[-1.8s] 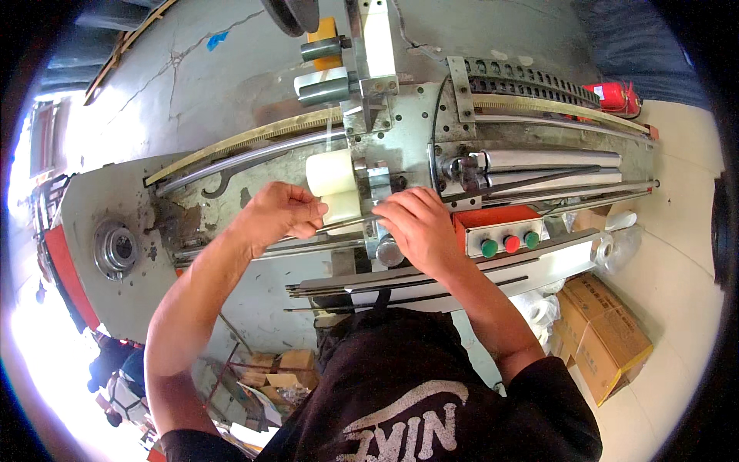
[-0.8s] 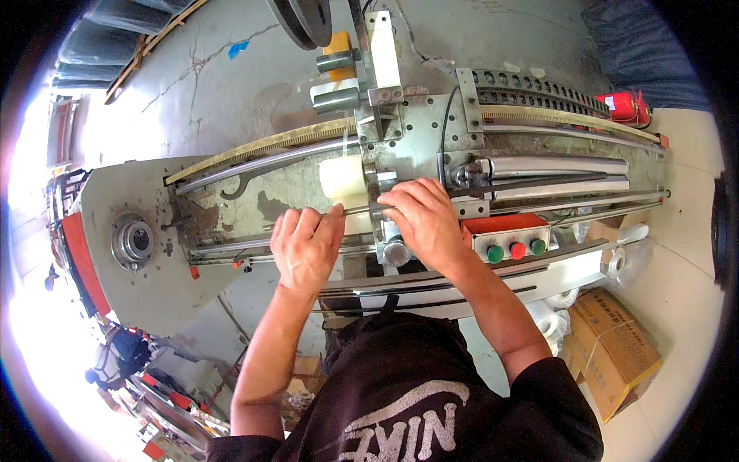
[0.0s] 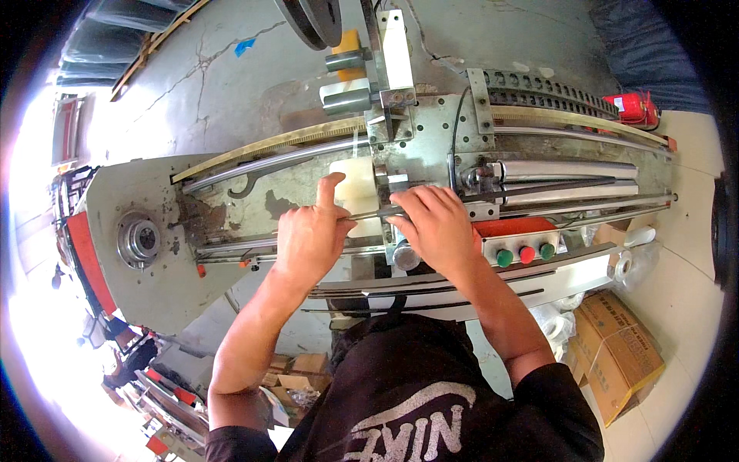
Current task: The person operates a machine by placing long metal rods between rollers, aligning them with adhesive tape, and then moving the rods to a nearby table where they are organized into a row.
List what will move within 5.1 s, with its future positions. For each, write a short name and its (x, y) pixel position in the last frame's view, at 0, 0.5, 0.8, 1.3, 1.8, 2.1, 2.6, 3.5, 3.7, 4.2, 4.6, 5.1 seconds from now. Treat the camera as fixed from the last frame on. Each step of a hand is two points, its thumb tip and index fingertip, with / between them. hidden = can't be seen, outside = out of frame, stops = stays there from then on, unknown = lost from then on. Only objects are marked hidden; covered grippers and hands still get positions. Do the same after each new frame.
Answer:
long thin dark metal rod: (445, 202) (445, 198) (451, 190) (462, 187) (479, 181) (470, 177) (460, 178) (358, 188) (324, 191) (343, 181) (329, 187) (324, 188)
left hand: (346, 225)/(338, 179) (319, 223)/(314, 214) (323, 211)/(316, 208) (368, 240)/(366, 195) (366, 232)/(370, 191) (370, 229)/(372, 188) (377, 221)/(379, 185) (281, 227)/(278, 202) (235, 241)/(223, 211) (227, 243)/(215, 213) stops
right hand: (397, 218)/(398, 203) (395, 209)/(399, 197) (412, 200)/(415, 187) (420, 197)/(421, 184) (538, 273)/(564, 255) (529, 262)/(543, 241) (439, 305)/(431, 289) (352, 317)/(344, 308) (340, 321)/(330, 309) (467, 198)/(500, 165) (489, 186)/(518, 155) (491, 188)/(518, 157)

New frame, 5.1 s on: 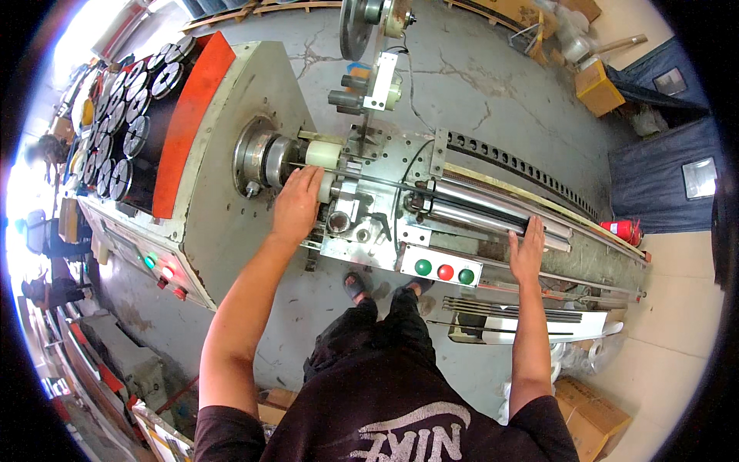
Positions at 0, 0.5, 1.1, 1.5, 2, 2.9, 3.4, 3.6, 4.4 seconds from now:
long thin dark metal rod: (413, 189) (405, 186) (396, 184) (391, 183) (382, 182) (376, 183) (377, 183) (372, 182) (357, 179)
left hand: (312, 198)/(321, 169) (297, 192)/(301, 162) (292, 184)/(299, 157) (293, 184)/(302, 158) (294, 183)/(304, 157) (302, 181)/(310, 159) (273, 176)/(278, 161) (278, 174)/(283, 163) (313, 181)/(321, 166)
right hand: (512, 233)/(533, 216) (509, 231)/(526, 214) (498, 229)/(514, 211) (491, 228)/(507, 210) (484, 228)/(500, 210) (460, 223)/(478, 204) (450, 221)/(468, 202) (445, 219)/(463, 201) (414, 210)/(434, 193)

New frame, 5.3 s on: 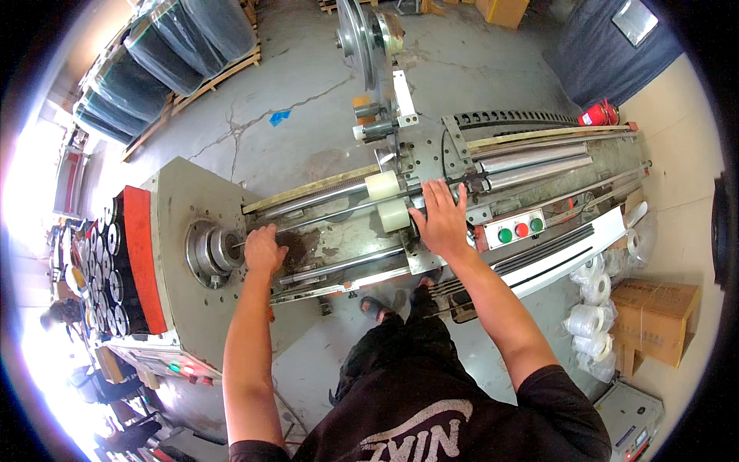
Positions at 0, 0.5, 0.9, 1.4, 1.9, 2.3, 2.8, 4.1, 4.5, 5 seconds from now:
long thin dark metal rod: (375, 202) (363, 207) (359, 209) (352, 210) (357, 209) (365, 207) (349, 217) (352, 220) (364, 214) (370, 209)
left hand: (286, 250)/(276, 232) (349, 236)/(340, 213) (379, 222)/(376, 203) (308, 238)/(303, 226) (310, 237)/(301, 230) (377, 220)/(370, 206) (349, 231)/(343, 217) (414, 217)/(412, 201) (413, 214)/(409, 196) (410, 214)/(407, 193)
right hand: (415, 211)/(428, 185) (419, 209)/(433, 183) (432, 206)/(445, 179) (437, 203)/(448, 177) (425, 209)/(435, 180) unknown

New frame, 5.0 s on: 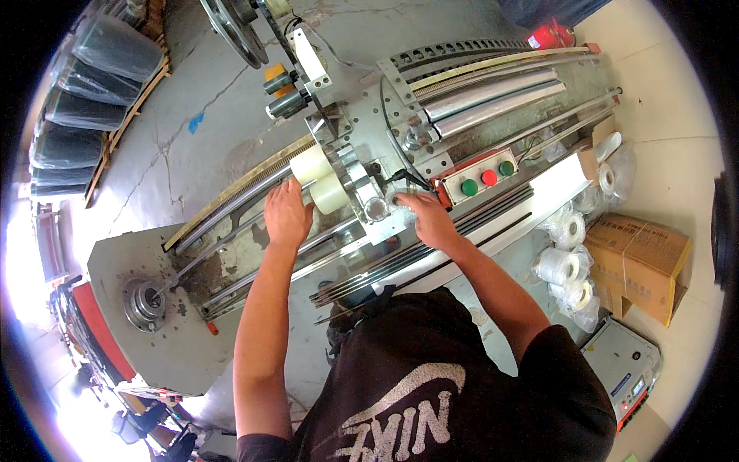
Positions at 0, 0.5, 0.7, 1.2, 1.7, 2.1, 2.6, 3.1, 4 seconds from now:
long thin dark metal rod: (260, 215) (260, 215) (255, 218) (256, 214) (250, 218) (247, 218) (239, 222) (230, 231) (227, 233)
left hand: (308, 207)/(297, 185) (309, 208)/(298, 183) (306, 205)/(289, 173) (313, 187)/(292, 160) (304, 181)/(296, 173) (304, 182)/(295, 183) (304, 184)/(305, 185) (299, 183)/(298, 187) (304, 183)/(293, 182)
right hand: (413, 217)/(401, 198) (406, 206)/(391, 198) (402, 205)/(391, 199) (403, 230)/(410, 218) (371, 232)/(378, 219) (313, 200)/(328, 197) (309, 198)/(324, 194) (309, 149)/(307, 155) (328, 171)/(322, 181)

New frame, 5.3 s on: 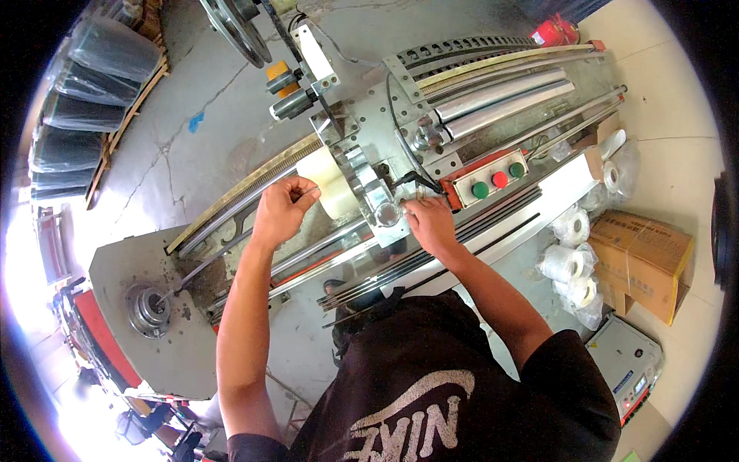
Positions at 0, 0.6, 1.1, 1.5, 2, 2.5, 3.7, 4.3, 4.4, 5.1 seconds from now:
long thin dark metal rod: (266, 219) (267, 234) (269, 210) (413, 258) (429, 252) (431, 257) hidden hidden hidden hidden
long thin dark metal rod: (436, 275) (436, 275) (436, 275) (436, 275) (436, 275) (439, 278) (446, 134) (426, 124) stops
left hand: (316, 193)/(311, 194) (323, 210)/(319, 201) (185, 286)/(180, 288) (302, 317)/(294, 308) (339, 307)/(315, 294) (339, 315)/(335, 318) (301, 217)/(302, 221) (309, 197)/(303, 191) (304, 179)/(296, 171) (323, 152)/(326, 155)
right hand: (407, 217)/(405, 208) (304, 259)/(294, 244) (311, 174)/(307, 183) (522, 194)/(517, 196) (515, 206)/(519, 203) (430, 282)/(427, 271) (397, 168)/(389, 157) (390, 165)/(385, 151) (391, 167)/(384, 153) (392, 171)/(385, 158)

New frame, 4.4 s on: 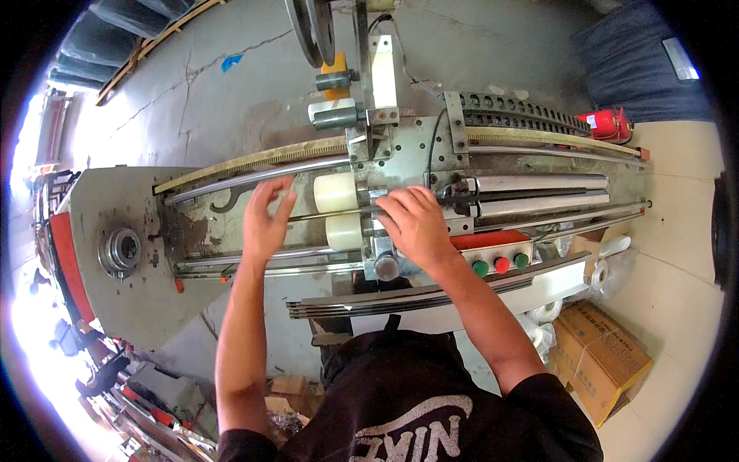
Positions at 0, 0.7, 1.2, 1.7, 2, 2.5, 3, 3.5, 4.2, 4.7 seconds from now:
long thin dark metal rod: (433, 202) (429, 201) (422, 208) (430, 215) (429, 218) (432, 208) (431, 215) (431, 215) (434, 214) (434, 208)
clear tape strip: (327, 146) (326, 151) (331, 163) (334, 159) (334, 156) (338, 157) stops
left hand: (295, 195)/(290, 182) (326, 167)/(329, 170) (321, 231)/(324, 232) (325, 241)/(324, 242) (320, 223)/(314, 227) (345, 245)/(347, 239) (338, 238)/(332, 226) (328, 242)/(329, 228) (329, 241)/(324, 193) (333, 232)/(318, 190)
right hand: (383, 218)/(382, 202) (382, 222)/(380, 209) (386, 230)/(384, 218) (389, 240)/(388, 227) (388, 240)/(386, 228) (385, 227)/(384, 215) (387, 230)/(385, 216) (378, 232)/(379, 218) (379, 233)/(380, 220) (380, 227)/(379, 215)

